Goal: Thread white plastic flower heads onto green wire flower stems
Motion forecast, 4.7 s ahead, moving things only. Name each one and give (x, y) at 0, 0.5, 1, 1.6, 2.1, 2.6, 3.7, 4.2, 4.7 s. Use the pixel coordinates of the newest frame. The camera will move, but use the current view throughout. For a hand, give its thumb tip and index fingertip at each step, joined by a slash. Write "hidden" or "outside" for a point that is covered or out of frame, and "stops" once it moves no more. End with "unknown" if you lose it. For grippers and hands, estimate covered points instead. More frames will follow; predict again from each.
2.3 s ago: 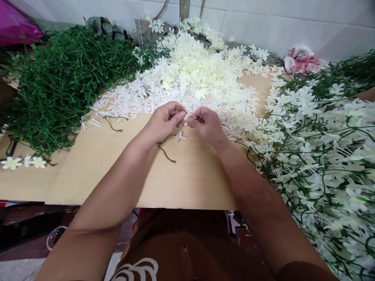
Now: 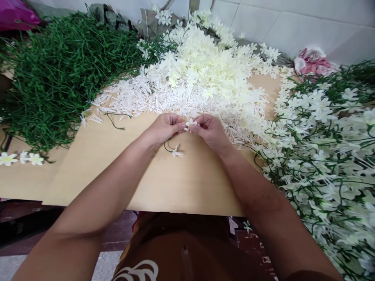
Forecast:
left hand: (194, 126)/(183, 128) (194, 128)/(182, 129) (192, 121)/(183, 129) (195, 125)/(185, 136) (196, 124)/(186, 135) (164, 96)/(168, 108) (211, 127)/(210, 128) (184, 125)/(184, 120) (184, 128)/(189, 119)

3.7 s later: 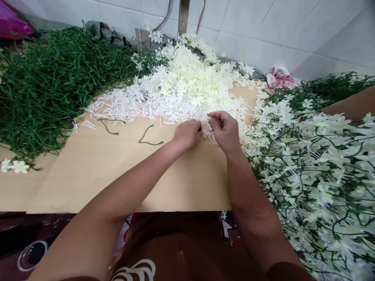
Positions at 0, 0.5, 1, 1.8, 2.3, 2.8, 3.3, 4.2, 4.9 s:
green forked wire stem: (142, 139) (142, 139) (142, 139) (142, 139) (142, 139) (148, 142) (152, 142) (152, 141) (151, 133)
white plastic flower head: hidden (178, 128) (181, 128) (183, 130) (185, 132) (184, 133) (181, 136) (182, 136) (183, 134)
left hand: (200, 131)/(200, 132) (177, 130)/(176, 125) (177, 132)/(180, 124) (179, 134)/(184, 125) (182, 133)/(180, 135) (152, 135)/(148, 133) (155, 128)/(152, 128) (155, 127)/(153, 125) (159, 120)/(157, 117)
right hand: (208, 118)/(209, 115) (186, 132)/(186, 133) (185, 131)/(187, 132) (185, 132)/(188, 134) (183, 133)/(189, 127) (181, 135)/(188, 134) (179, 136)/(185, 135) (180, 136)/(185, 135) (182, 135)/(186, 133)

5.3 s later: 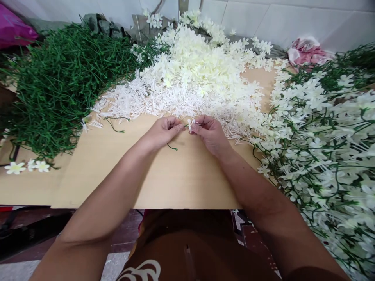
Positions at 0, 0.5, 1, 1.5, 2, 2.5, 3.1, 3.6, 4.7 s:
green forked wire stem: (171, 146) (172, 145) (174, 146) (175, 148) (178, 149) (174, 152) (176, 152) (168, 154) (166, 155)
white plastic flower head: (191, 126) (192, 123) (188, 131) (189, 133) (189, 134) (189, 135) (187, 135) (188, 139) (182, 139)
left hand: (192, 126)/(183, 130) (195, 124)/(186, 130) (194, 129)/(183, 133) (196, 129)/(185, 135) (197, 128)/(185, 136) (197, 128)/(183, 140) (198, 130)/(183, 140) (190, 135)/(183, 143) (199, 113)/(200, 110)
right hand: (190, 126)/(196, 124) (192, 126)/(197, 125) (184, 133)/(192, 130) (185, 137)/(194, 132) (185, 140)/(194, 133) (185, 141)/(195, 135) (183, 142)/(194, 135) (191, 135)/(198, 130) (226, 95)/(231, 97)

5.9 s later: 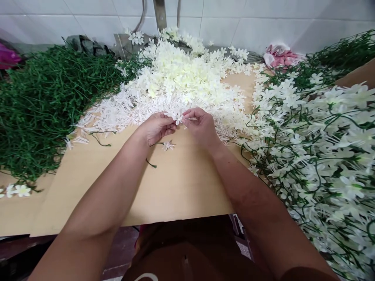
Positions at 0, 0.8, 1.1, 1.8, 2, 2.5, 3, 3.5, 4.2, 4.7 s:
green forked wire stem: (149, 162) (149, 162) (149, 162) (140, 136) (155, 143) (148, 158) (149, 160) (153, 159) (152, 161) (155, 156)
white plastic flower head: (169, 146) (169, 146) (169, 146) (167, 123) (164, 135) (158, 162) (163, 161) (170, 160) (170, 164) (178, 156)
white plastic flower head: (178, 118) (178, 126) (188, 121) (175, 130) (178, 125) (168, 133) (167, 139) (168, 137) (168, 140) (172, 133)
left hand: (178, 121)/(173, 121) (179, 119)/(173, 122) (146, 127)/(149, 127) (145, 115)/(141, 110) (161, 123)/(156, 123) (169, 134)/(165, 142) (170, 136)/(163, 144) (169, 135)/(164, 143) (172, 136)/(164, 145) (172, 134)/(171, 145)
right hand: (182, 120)/(185, 120) (180, 124)/(183, 126) (182, 119)/(187, 115) (174, 130)/(178, 126) (176, 126)/(180, 123) (168, 135)/(173, 133) (162, 142)/(173, 138) (162, 140)/(174, 136) (162, 143)/(174, 139) (169, 135)/(175, 132)

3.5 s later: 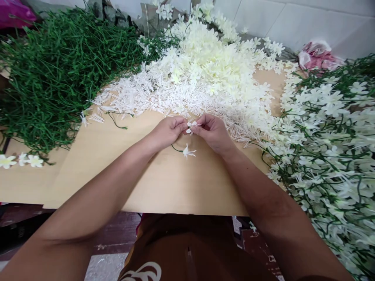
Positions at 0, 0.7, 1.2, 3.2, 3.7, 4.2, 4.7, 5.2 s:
white plastic flower head: (188, 152) (188, 156) (198, 149) hidden hidden hidden hidden hidden
white plastic flower head: (191, 127) (190, 131) (198, 124) hidden hidden hidden hidden hidden
green forked wire stem: (115, 122) (115, 122) (115, 122) (115, 122) (113, 123) (144, 71) (169, 133) (154, 154)
left hand: (191, 125)/(185, 133) (196, 127)/(184, 135) (198, 124)/(192, 136) (193, 133)/(191, 138) unknown
right hand: (187, 129)/(197, 128) (187, 133)/(197, 130) (197, 126)/(200, 124) (120, 130)/(118, 129) (129, 126)/(127, 121) (168, 104)/(157, 107) (193, 127)/(188, 130) (196, 113)/(195, 114)

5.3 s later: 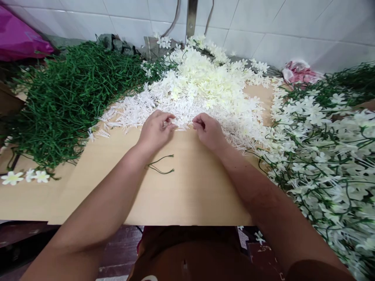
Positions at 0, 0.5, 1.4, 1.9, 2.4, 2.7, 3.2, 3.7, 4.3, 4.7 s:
green forked wire stem: (157, 165) (157, 165) (157, 165) (157, 165) (160, 169) (170, 145) (173, 142) (172, 144) (166, 154) (167, 148)
white plastic flower head: hidden (175, 120) (182, 125) (182, 127) (179, 138) (186, 132) (184, 132) (183, 135) (179, 143) (184, 135)
left hand: (175, 126)/(176, 122) (173, 119)/(173, 118) (184, 124)/(178, 124) (187, 130)/(181, 129) (168, 157)/(167, 156) (177, 145)/(173, 143) (183, 138)/(177, 137) (184, 138)/(178, 139) (185, 139)/(178, 140) (187, 133)/(179, 136)
right hand: (195, 125)/(193, 126) (186, 125)/(187, 129) (189, 124)/(187, 130) (184, 127)/(183, 125) (177, 135)/(184, 133) (183, 133)/(189, 130) (181, 135)/(187, 133) (178, 137)/(186, 135) (176, 144)/(184, 143) (181, 136)/(186, 134)

